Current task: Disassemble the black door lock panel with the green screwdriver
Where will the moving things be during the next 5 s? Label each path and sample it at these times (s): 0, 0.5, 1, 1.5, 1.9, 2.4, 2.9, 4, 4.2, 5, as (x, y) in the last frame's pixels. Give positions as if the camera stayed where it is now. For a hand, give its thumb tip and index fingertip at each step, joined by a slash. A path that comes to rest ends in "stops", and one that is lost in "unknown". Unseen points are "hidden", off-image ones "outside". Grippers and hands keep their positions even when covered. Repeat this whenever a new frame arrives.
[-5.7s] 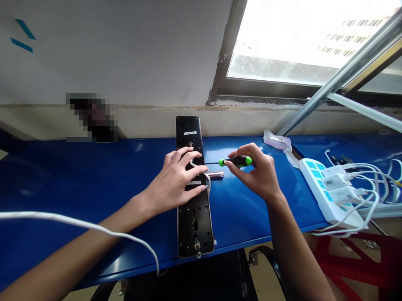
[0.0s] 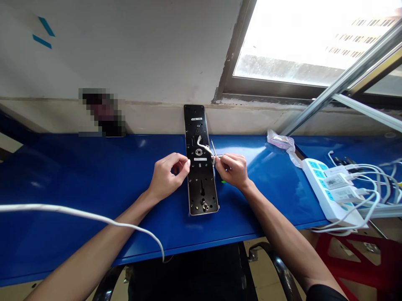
green and black screwdriver: (219, 167) (218, 166) (218, 166) (220, 166) (219, 166) (221, 163) (225, 159) (254, 176) (230, 183) (210, 200)
left hand: (189, 163)/(187, 168) (189, 162)/(187, 167) (190, 165)/(190, 166) (194, 169)/(195, 169) (197, 176)/(197, 176) (195, 174)/(196, 174) (194, 173)/(195, 173) (177, 181)/(187, 176) (180, 187)/(193, 184) (182, 202)/(195, 205)

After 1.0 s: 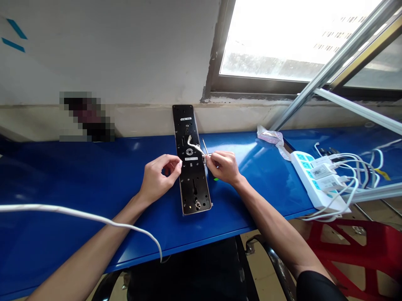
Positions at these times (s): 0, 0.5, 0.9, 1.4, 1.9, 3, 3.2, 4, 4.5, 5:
green and black screwdriver: (210, 164) (212, 164) (211, 165) (213, 161) (217, 157) (234, 172) (212, 180) (195, 199) (188, 202) (191, 208)
left hand: (181, 165)/(181, 166) (185, 169)/(186, 169) (188, 175)/(188, 176) (186, 174)/(187, 174) (185, 173)/(187, 173) (169, 182)/(179, 176) (172, 187)/(184, 183) (174, 203)/(188, 204) (176, 204)/(185, 205) (179, 210)/(182, 213)
right hand: (203, 162)/(202, 154) (204, 163)/(205, 155) (204, 167)/(207, 158) (207, 164)/(211, 156) (214, 159)/(218, 151) (224, 167)/(246, 148) (202, 176)/(209, 159) (182, 197)/(188, 184) (170, 207)/(184, 202) (180, 205)/(178, 205)

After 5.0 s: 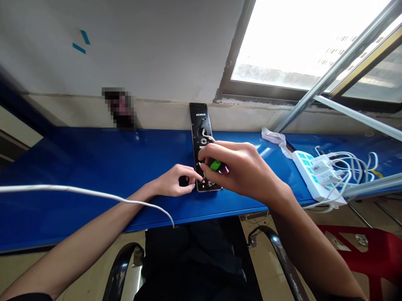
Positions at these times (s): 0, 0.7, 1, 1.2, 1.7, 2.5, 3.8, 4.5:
green and black screwdriver: (214, 166) (213, 168) (216, 166) (211, 168) (218, 163) (220, 163) stops
left hand: (194, 186)/(197, 188) (194, 185)/(200, 188) (194, 187)/(203, 185) (194, 187)/(204, 182) (192, 182)/(200, 179) (193, 182)/(194, 183) stops
right hand: (207, 163)/(204, 165) (203, 169)/(198, 162) (196, 162)/(212, 161) (209, 171)/(186, 153) (215, 168)/(200, 146) (213, 169)/(206, 148) (215, 163)/(206, 150) (216, 167)/(206, 148)

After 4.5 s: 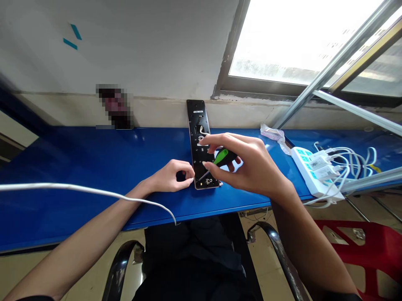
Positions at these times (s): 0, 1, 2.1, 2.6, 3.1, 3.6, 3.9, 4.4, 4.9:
green and black screwdriver: (219, 160) (232, 153) (284, 154) (272, 153) (247, 158) (247, 160) (246, 165) (247, 159) (249, 160)
left hand: (193, 180)/(192, 182) (199, 177)/(199, 178) (237, 166)/(237, 170) (217, 163)/(225, 167) (207, 179)/(221, 178) (206, 181)/(220, 178) (205, 178)/(218, 177) stops
right hand: (212, 164)/(202, 145) (232, 157)/(220, 129) (282, 156)/(276, 134) (268, 156)/(266, 132) (244, 158)/(235, 140) (232, 163)/(236, 159) (242, 166)/(221, 147) (237, 160)/(229, 147) (236, 161)/(233, 150)

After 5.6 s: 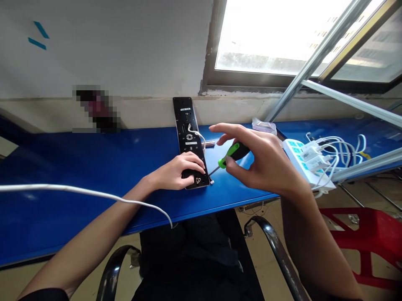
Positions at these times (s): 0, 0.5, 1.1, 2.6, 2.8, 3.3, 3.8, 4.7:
green and black screwdriver: (231, 156) (230, 155) (231, 155) (234, 146) (234, 147) (250, 139) (276, 147) (283, 151)
small black screw: hidden hidden hidden (206, 167) (205, 169) (211, 161) hidden hidden
left hand: (192, 176)/(207, 177) (192, 176)/(207, 177) (193, 176)/(207, 176) (201, 173)/(209, 170) (204, 173)/(205, 172) (210, 164)/(212, 166) (224, 162)/(225, 167) (229, 164)/(230, 169)
right hand: (229, 158)/(212, 130) (224, 157)/(212, 134) (226, 158)/(210, 137) (233, 146)/(222, 125) (232, 148)/(224, 125) (249, 142)/(245, 119) (272, 149)/(270, 130) (278, 154)/(275, 135)

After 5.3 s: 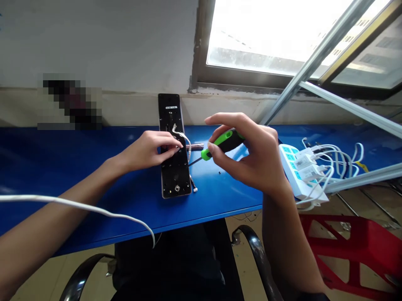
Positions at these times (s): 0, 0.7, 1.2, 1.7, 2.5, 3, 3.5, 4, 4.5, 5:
green and black screwdriver: (218, 146) (152, 138) (147, 138) (155, 135) (152, 134) (151, 133) (157, 131) (162, 134) stops
left hand: (178, 151)/(183, 150) (163, 175)/(168, 165) (166, 175)/(169, 154) (166, 173)/(169, 153) (166, 171)/(168, 153) (165, 170)/(169, 153) (165, 170)/(169, 154) (164, 169)/(169, 154) (165, 171)/(168, 152) (165, 170)/(170, 157)
right hand: (217, 146)/(207, 127) (155, 142)/(124, 125) (147, 144)/(122, 134) (143, 144)/(137, 133) (149, 137)/(128, 131) (150, 141)/(126, 128) (144, 137)/(137, 126) (162, 140)/(144, 134) (154, 143)/(141, 131) (151, 140)/(145, 132)

